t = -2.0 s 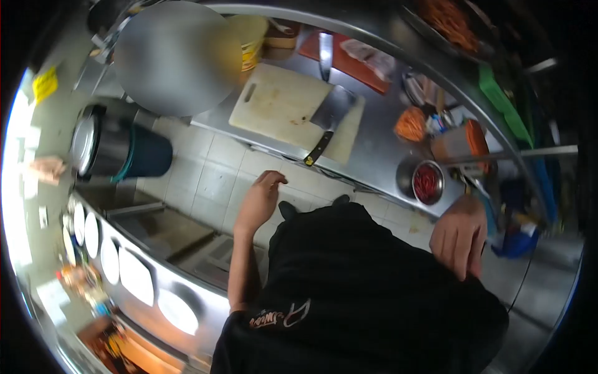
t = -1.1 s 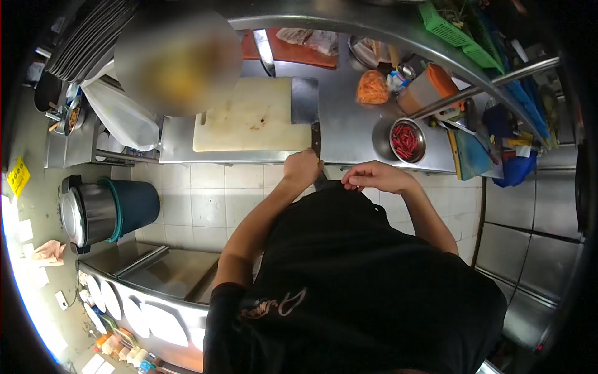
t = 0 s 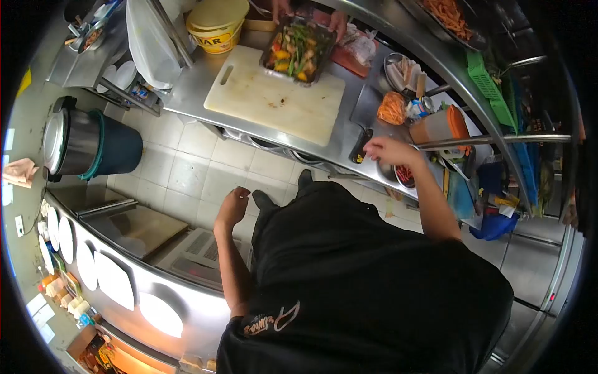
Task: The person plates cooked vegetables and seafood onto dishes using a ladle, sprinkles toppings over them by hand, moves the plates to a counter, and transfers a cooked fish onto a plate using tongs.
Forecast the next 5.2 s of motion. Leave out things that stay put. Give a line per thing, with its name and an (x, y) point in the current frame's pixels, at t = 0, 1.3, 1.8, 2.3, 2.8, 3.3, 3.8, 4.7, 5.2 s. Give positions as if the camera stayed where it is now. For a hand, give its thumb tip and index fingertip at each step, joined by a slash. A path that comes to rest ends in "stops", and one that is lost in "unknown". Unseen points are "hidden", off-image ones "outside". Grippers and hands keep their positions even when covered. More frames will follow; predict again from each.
rectangular steel pan of vegetables and shrimp: (297, 51) (275, 79) (161, 171) (94, 165) (47, 137) stops
left hand: (244, 198)/(246, 192) (229, 99)/(230, 104) (144, 210)/(147, 209) (87, 201)/(91, 198) (42, 170)/(45, 169) (43, 166)/(46, 166) (43, 69)/(44, 69) (77, 20)/(72, 17) (64, 34)/(61, 33)
right hand: (368, 149)/(367, 152) (322, 58)/(319, 61) (195, 125)/(195, 126) (111, 125)/(114, 127) (56, 104)/(57, 107) (53, 108)/(55, 112) (75, 20)/(77, 18) stops

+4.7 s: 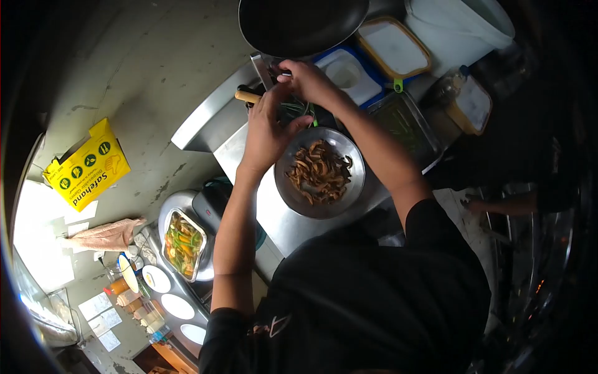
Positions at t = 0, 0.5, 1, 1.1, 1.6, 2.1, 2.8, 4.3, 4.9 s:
rectangular steel pan of vegetables and shrimp: (184, 244) (184, 244) (184, 244) (184, 244) (184, 244) (184, 244) (184, 244) (186, 245) (194, 271)
steel ladle: hidden hidden (311, 109) (294, 142) (240, 259) (239, 301) (176, 268) (164, 219) (164, 248)
left hand: (308, 124)/(290, 84) (249, 104)/(239, 89) (247, 134)/(241, 121) (248, 168)/(243, 156) (246, 260)/(237, 250) (240, 289)/(240, 287) (184, 313)/(180, 310) (170, 266)/(177, 266) (183, 298)/(188, 285)
right hand: (281, 79)/(282, 67) (281, 86)/(284, 79) (315, 111)/(313, 101) (342, 116)/(343, 107) (252, 247)/(249, 244) (243, 305)/(241, 299) (188, 273)/(193, 271) (179, 222)/(185, 223) (178, 245)/(185, 245)

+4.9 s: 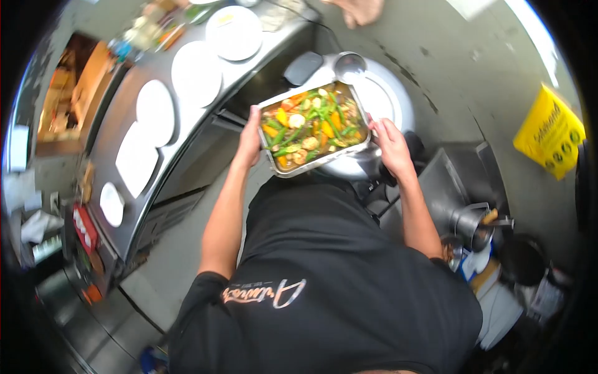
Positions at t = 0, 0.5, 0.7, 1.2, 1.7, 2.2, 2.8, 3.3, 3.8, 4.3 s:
rectangular steel pan of vegetables and shrimp: (313, 127) (252, 116) (204, 108) (169, 86) (169, 84) (163, 83) (157, 83) (158, 79) (159, 78) (158, 74)
steel ladle: (357, 86) (288, 62) (225, 52) (174, 44) (169, 46) (173, 48) (176, 51) (188, 51) (161, 39) (155, 53)
left hand: (254, 108)/(274, 110) (195, 112)/(216, 109) (154, 112)/(174, 106) (130, 92)/(144, 88) (130, 93)/(143, 91) (125, 94)/(138, 90) (123, 96)/(135, 92) (123, 96)/(134, 91) (124, 95)/(136, 89) (122, 89)/(135, 83)
right hand: (377, 124)/(370, 130) (314, 100)/(308, 107) (248, 79)/(251, 85) (192, 47)/(193, 43) (187, 43)/(190, 45) (189, 45)/(194, 48) (192, 46)/(197, 52) (203, 51)/(208, 55) (183, 39)/(183, 38) (164, 48)/(170, 52)

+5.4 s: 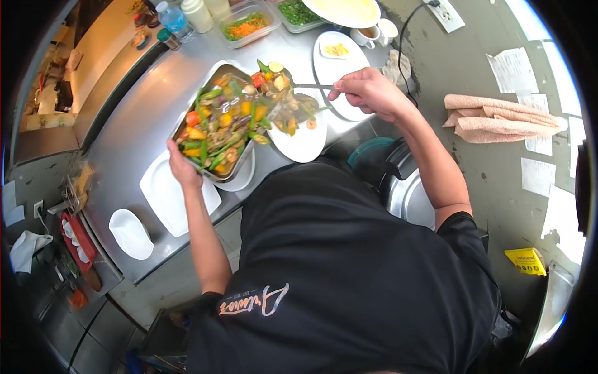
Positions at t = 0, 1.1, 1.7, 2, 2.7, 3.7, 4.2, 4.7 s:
rectangular steel pan of vegetables and shrimp: (222, 121) (235, 112) (247, 109) (248, 106) (213, 124) (203, 123) (223, 115) (229, 112)
steel ladle: (296, 85) (260, 65) (260, 95) (263, 89) (311, 98) (300, 59) (237, 87) (254, 86)
left hand: (168, 142)/(185, 129) (172, 126)/(192, 116) (188, 107)/(206, 105) (187, 114)/(206, 108) (158, 147)/(174, 133) (151, 152)/(165, 136) (169, 133)/(188, 122) (172, 134)/(191, 121)
right hand: (339, 85)/(335, 98) (292, 88)/(288, 74) (283, 86)/(284, 96) (293, 80)/(292, 89) (353, 97)/(348, 104) (337, 89)/(335, 83) (267, 92)/(276, 94) (285, 72)/(286, 83)

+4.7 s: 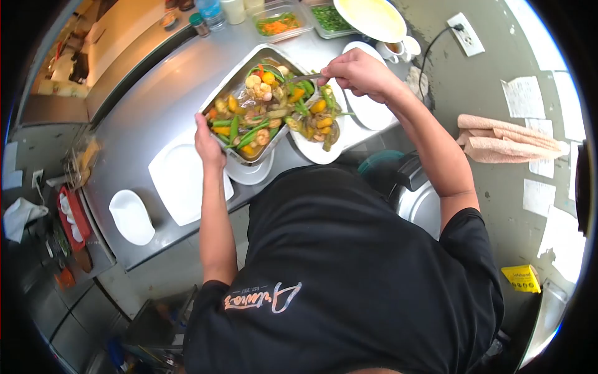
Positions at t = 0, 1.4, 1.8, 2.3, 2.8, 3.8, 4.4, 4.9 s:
rectangular steel pan of vegetables and shrimp: (257, 104) (226, 121) (205, 136) (194, 141) (193, 137) (185, 119) (183, 108) (177, 124)
steel ladle: (292, 79) (324, 77) (213, 86) (217, 118) (226, 120) (196, 86) (201, 106) (233, 109)
left hand: (196, 116)/(216, 107) (170, 146)/(185, 132) (152, 164)/(167, 150) (154, 178)/(164, 163) (159, 179)/(167, 162) (151, 166)/(159, 149) (151, 148)/(160, 133) (151, 169)/(158, 153)
right hand: (326, 72)/(324, 82) (365, 104)/(363, 101) (263, 93)/(246, 81) (239, 111)/(245, 113) (252, 107)/(257, 114) (247, 94)/(230, 82) (214, 94)/(220, 102) (261, 96)/(264, 103)

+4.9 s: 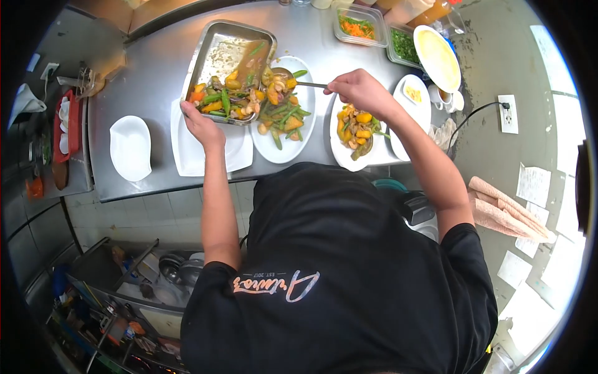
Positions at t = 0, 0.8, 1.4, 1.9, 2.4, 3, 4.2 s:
rectangular steel pan of vegetables and shrimp: (229, 72) (256, 69) (257, 63) (242, 75) (228, 91) (171, 89) (222, 97)
steel ladle: (299, 83) (283, 43) (269, 68) (286, 69) (311, 79) (309, 62) (322, 64)
left hand: (183, 104)/(196, 92) (201, 80)/(218, 72) (208, 70)/(225, 63) (186, 94)/(204, 83) (179, 112)/(189, 105) (215, 165)/(394, 154) (184, 114)/(188, 122)
right hand: (332, 85)/(329, 92) (310, 59)/(313, 63) (282, 58)/(280, 69) (315, 63)/(310, 74) (338, 99)/(335, 97) (338, 97)/(334, 89) (356, 94)/(351, 84)

